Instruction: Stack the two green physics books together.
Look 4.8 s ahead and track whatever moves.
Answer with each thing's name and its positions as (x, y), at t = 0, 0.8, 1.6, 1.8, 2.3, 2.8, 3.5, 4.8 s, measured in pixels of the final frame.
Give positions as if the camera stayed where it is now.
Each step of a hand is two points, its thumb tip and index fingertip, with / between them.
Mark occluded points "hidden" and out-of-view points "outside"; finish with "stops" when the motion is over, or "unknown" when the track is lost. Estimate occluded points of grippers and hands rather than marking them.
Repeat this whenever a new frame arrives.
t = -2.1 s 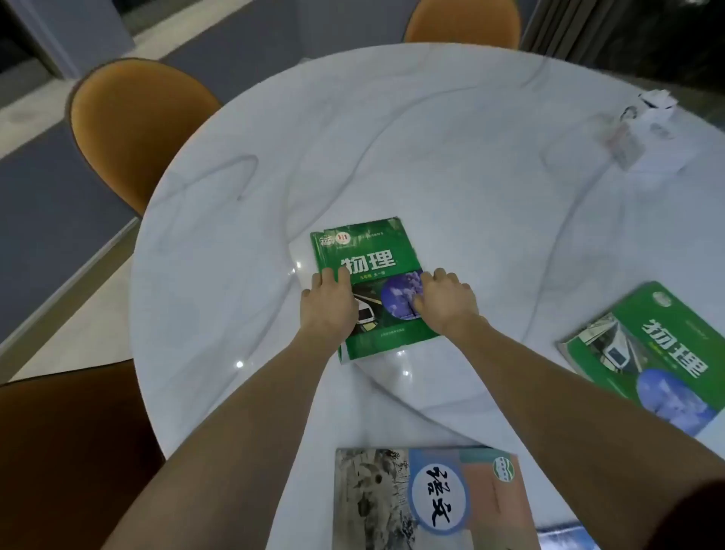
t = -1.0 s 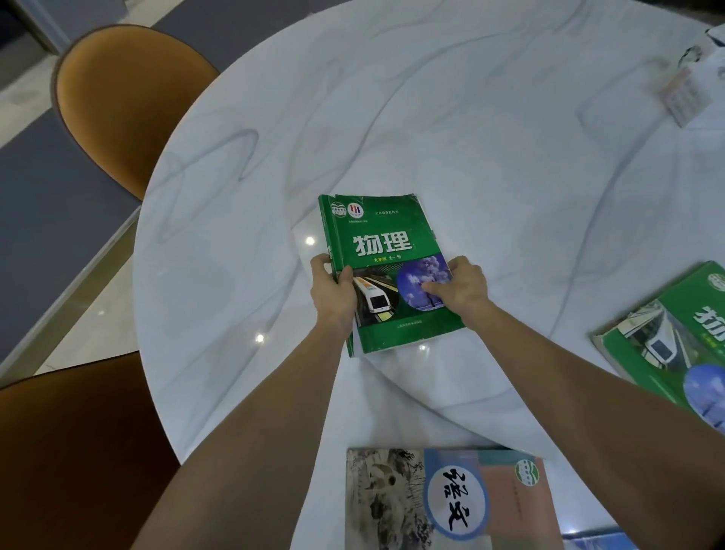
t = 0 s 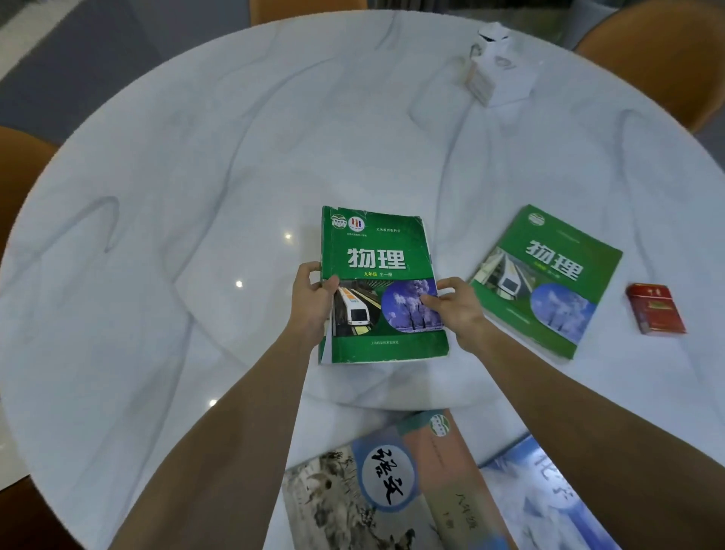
worn dark green physics book: (382, 284) (401, 302) (400, 296) (400, 296) (400, 296) (400, 296) (400, 296) hidden
bright green physics book: (544, 280) (544, 280) (544, 280) (544, 280) (544, 280) (539, 280) (540, 282) (399, 295)
left hand: (334, 279)/(327, 268) (354, 295)/(345, 292) (452, 272)/(444, 258) (485, 269)/(477, 258) (514, 270)/(505, 254) (511, 249)/(497, 254) (498, 263)/(497, 254) (347, 299)/(342, 292)
right hand: (421, 297)/(434, 288) (442, 310)/(452, 304) (517, 285)/(517, 273) (554, 289)/(552, 276) (595, 303)/(611, 305) (585, 307)/(591, 304) (589, 303)/(592, 304) (449, 294)/(450, 284)

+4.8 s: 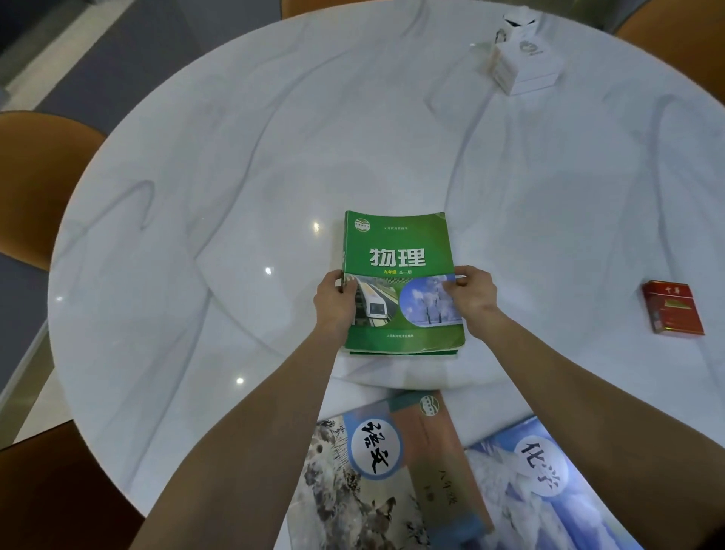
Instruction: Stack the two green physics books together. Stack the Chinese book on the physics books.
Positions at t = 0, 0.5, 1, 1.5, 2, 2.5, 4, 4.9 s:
Chinese textbook with ink painting cover: (385, 485) (385, 485) (385, 485) (385, 485) (385, 485) (384, 468) (388, 427) (400, 279)
left hand: (349, 280)/(346, 275) (350, 293)/(346, 293) (348, 293)/(343, 292) (363, 349)/(362, 336) (350, 427)/(354, 405) (355, 443)/(346, 403) (344, 387)/(344, 385) (347, 266)/(342, 265)
right hand: (450, 282)/(453, 273) (455, 287)/(453, 287) (452, 290)/(454, 295) (453, 351)/(454, 353) (437, 500)/(433, 504) (419, 544)/outside (449, 480)/(451, 471) (451, 271)/(452, 267)

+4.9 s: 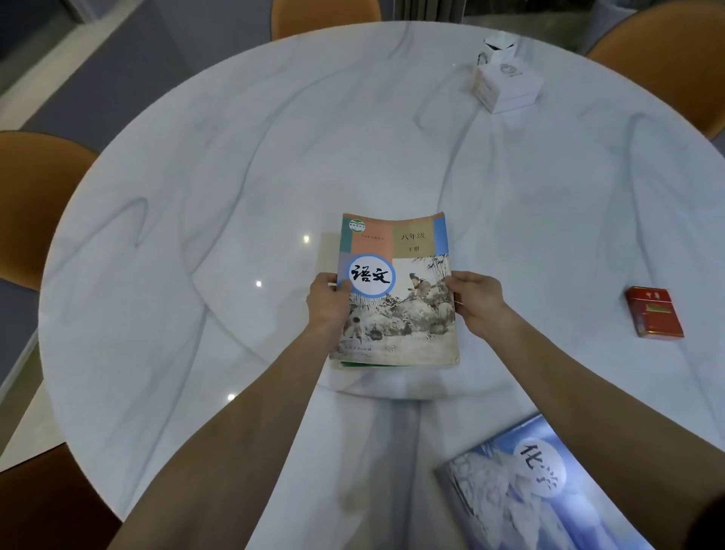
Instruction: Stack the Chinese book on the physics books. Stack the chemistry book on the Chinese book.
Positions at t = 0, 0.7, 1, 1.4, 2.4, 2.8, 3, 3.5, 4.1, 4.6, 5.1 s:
Chinese textbook with ink painting cover: (395, 290) (398, 294) (399, 295) (398, 295) (399, 310) (399, 310) (399, 310) (399, 310) (399, 310) (399, 310) hidden
blue chemistry book: (540, 497) (540, 497) (540, 497) (540, 497) (540, 497) (540, 497) (541, 505) (562, 519) (523, 390) (441, 305) (404, 289)
left hand: (344, 279)/(339, 279) (348, 294)/(343, 300) (349, 295)/(343, 297) (349, 297)/(341, 295) (495, 408)/(494, 390) (515, 464)/(505, 432) (515, 464)/(497, 441) (518, 469)/(523, 464) (457, 361)/(457, 356) (380, 300)/(382, 296) (349, 287)/(348, 285)
right hand: (445, 282)/(445, 277) (450, 286)/(447, 301) (451, 289)/(444, 300) (448, 288)/(448, 307) (572, 456)/(572, 452) outside outside outside (589, 440)/(579, 441) (503, 322)/(503, 320) (453, 290)/(455, 297)

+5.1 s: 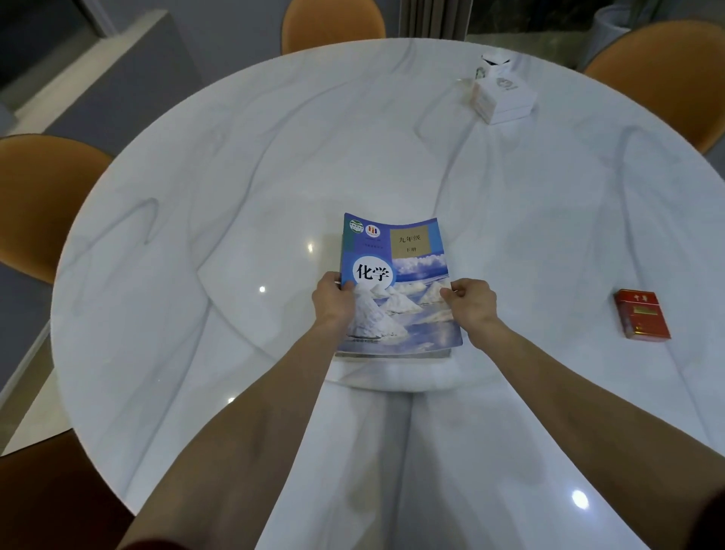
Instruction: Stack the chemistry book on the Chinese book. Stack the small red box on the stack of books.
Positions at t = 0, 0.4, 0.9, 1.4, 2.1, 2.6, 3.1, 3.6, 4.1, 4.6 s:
small red box: (641, 314) (641, 314) (641, 314) (641, 314) (641, 314) (654, 324) (655, 317) (590, 272) (408, 255) (237, 294)
left hand: (346, 282)/(345, 282) (339, 290)/(341, 293) (343, 299)/(338, 293) (374, 269)/(369, 261) (608, 295)/(599, 268) (655, 346)/(647, 300) (670, 341)/(652, 307) (597, 301)/(595, 254) (424, 287)/(415, 233) (237, 327)/(236, 275)
right hand: (444, 287)/(447, 295) (440, 297)/(446, 311) (443, 302)/(445, 314) (479, 280)/(481, 283) (678, 299)/(676, 301) (663, 317)/(662, 321) (660, 315)/(662, 317) (598, 271)/(597, 268) (415, 251)/(421, 246) (235, 295)/(241, 287)

